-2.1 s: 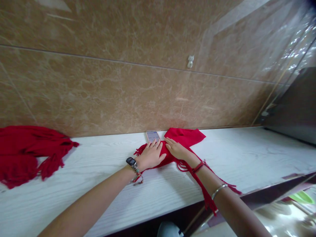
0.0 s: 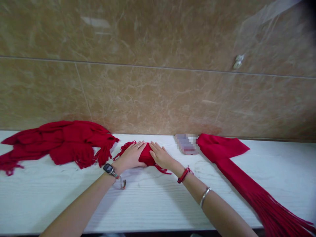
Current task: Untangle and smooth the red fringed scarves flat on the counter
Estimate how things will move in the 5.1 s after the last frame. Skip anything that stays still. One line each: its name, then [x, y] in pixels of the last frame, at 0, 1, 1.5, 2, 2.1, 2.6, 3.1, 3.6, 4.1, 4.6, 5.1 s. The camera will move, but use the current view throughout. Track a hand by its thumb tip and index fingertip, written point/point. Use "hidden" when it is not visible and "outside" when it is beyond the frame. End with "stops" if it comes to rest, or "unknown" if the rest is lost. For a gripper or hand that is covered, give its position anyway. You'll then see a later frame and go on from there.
folded red fringed scarf: [145, 155] [143, 151] [141, 153] [142, 155] [142, 155] [138, 154] [130, 155] [127, 172] [126, 172] [133, 170] [133, 168]
left hand: [147, 166]/[147, 145] [135, 155]/[144, 141] [128, 155]/[141, 142] [117, 159]/[132, 150] [123, 162]/[133, 148] [123, 155]/[134, 143] [113, 152]/[124, 140] [87, 171]/[105, 159] [80, 178]/[94, 162] [143, 176]/[145, 162] [141, 177]/[147, 177]
right hand: [150, 152]/[148, 144] [162, 160]/[158, 161] [177, 164]/[167, 161] [187, 165]/[180, 162] [182, 167]/[175, 157] [171, 166]/[161, 164] [172, 165]/[163, 165] [202, 176]/[190, 175] [190, 172]/[181, 170] [173, 178]/[164, 171] [178, 172]/[168, 170]

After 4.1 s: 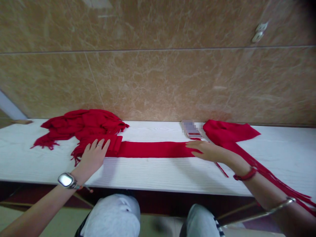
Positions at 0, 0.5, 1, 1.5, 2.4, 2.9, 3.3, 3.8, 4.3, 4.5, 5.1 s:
folded red fringed scarf: [136, 149] [142, 149] [141, 147] [142, 147] [144, 147] [143, 147] [143, 148] [143, 148] [143, 149] [143, 148] [139, 149]
left hand: [100, 152]/[110, 141] [151, 154]/[152, 143] [149, 154]/[154, 154] [146, 154]/[150, 154] [146, 149]/[147, 153] [145, 154]/[147, 158] [147, 154]/[148, 156] [154, 155]/[155, 157] [154, 158]/[155, 161] [160, 152]/[164, 153] [169, 155]/[174, 148]
right hand: [192, 152]/[184, 150] [177, 156]/[169, 150] [182, 152]/[172, 150] [186, 152]/[176, 151] [191, 151]/[182, 147] [193, 158]/[183, 157] [192, 157]/[183, 154] [186, 157]/[177, 155] [188, 160]/[178, 158] [187, 163]/[178, 151] [189, 152]/[183, 142]

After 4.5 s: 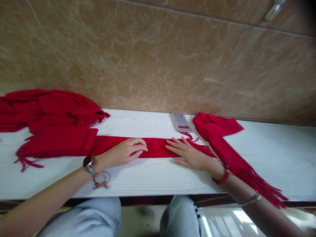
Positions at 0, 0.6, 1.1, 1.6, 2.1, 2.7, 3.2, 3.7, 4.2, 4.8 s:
folded red fringed scarf: [123, 145] [119, 146] [116, 145] [113, 146] [116, 147] [115, 149] [116, 149] [119, 150] stops
left hand: [144, 151]/[149, 151] [155, 152]/[161, 144] [154, 151]/[158, 141] [154, 151]/[156, 140] [138, 152]/[140, 140] [100, 159]/[109, 152] [100, 157]/[107, 155] [111, 158]/[120, 156] [129, 169]/[137, 156] [130, 172]/[138, 158]
right hand: [174, 161]/[165, 148] [177, 149]/[171, 137] [187, 141]/[189, 133] [177, 155]/[174, 139] [179, 155]/[175, 139] [138, 156]/[132, 153] [146, 154]/[144, 157] [146, 157]/[146, 161] [144, 158]/[140, 161] [142, 163]/[141, 143]

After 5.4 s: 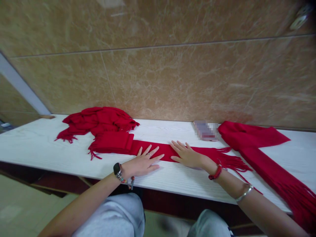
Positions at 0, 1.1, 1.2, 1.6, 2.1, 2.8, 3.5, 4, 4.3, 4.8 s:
folded red fringed scarf: [152, 151] [146, 151] [148, 151] [150, 150] [151, 148] [143, 152] [131, 150] [131, 151] [134, 150] [135, 151]
left hand: [159, 168]/[164, 156] [152, 171]/[152, 155] [151, 169]/[151, 153] [152, 167]/[152, 153] [157, 158]/[156, 148] [130, 169]/[139, 156] [94, 143]/[94, 149] [98, 133]/[98, 137] [99, 131]/[101, 136] [97, 142]/[97, 141]
right hand: [170, 157]/[168, 143] [160, 159]/[157, 147] [160, 158]/[157, 146] [161, 158]/[158, 147] [215, 157]/[208, 151] [150, 142]/[148, 138] [102, 146]/[103, 147] [114, 132]/[110, 127] [102, 144]/[99, 137] [102, 148]/[103, 147]

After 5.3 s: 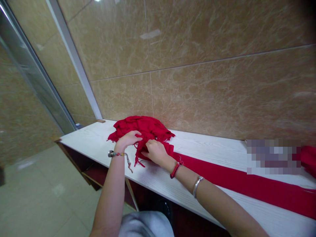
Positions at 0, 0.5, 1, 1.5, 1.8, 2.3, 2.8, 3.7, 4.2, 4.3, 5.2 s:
folded red fringed scarf: [179, 163] [178, 163] [178, 162] [178, 157] [182, 160] [188, 157] [199, 161] [211, 161] [213, 161] [215, 161] [206, 162]
left hand: [142, 139]/[141, 137] [138, 153]/[142, 144] [152, 133]/[152, 130] [161, 126]/[159, 123] [158, 136]/[155, 134] [157, 139]/[153, 132] [202, 173]/[211, 157] [267, 192]/[263, 183] [260, 185]/[267, 179] [262, 189]/[269, 181] [264, 189]/[270, 190]
right hand: [144, 152]/[146, 148] [147, 151]/[146, 151] [158, 140]/[156, 137] [191, 144]/[188, 131] [198, 157]/[204, 146] [225, 153]/[227, 141] [289, 174]/[287, 162] [301, 183]/[281, 163] outside/[302, 167] [308, 180]/[293, 176] outside/[315, 209]

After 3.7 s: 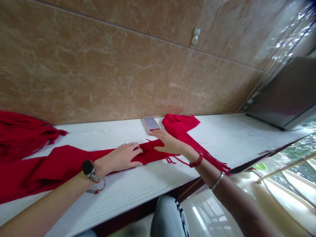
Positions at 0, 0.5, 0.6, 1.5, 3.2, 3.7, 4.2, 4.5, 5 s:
folded red fringed scarf: [91, 163] [99, 160] [100, 160] [93, 163] stops
left hand: [142, 163]/[143, 155] [141, 159]/[146, 150] [142, 161]/[147, 151] [141, 161]/[146, 158] [145, 168]/[152, 158] stops
right hand: [157, 145]/[149, 136] [166, 134]/[160, 133] [161, 141]/[156, 142] [164, 154]/[163, 157] [182, 143]/[179, 147] [176, 144]/[172, 147] [175, 134]/[175, 136] [167, 142]/[163, 139] [188, 128]/[184, 129]

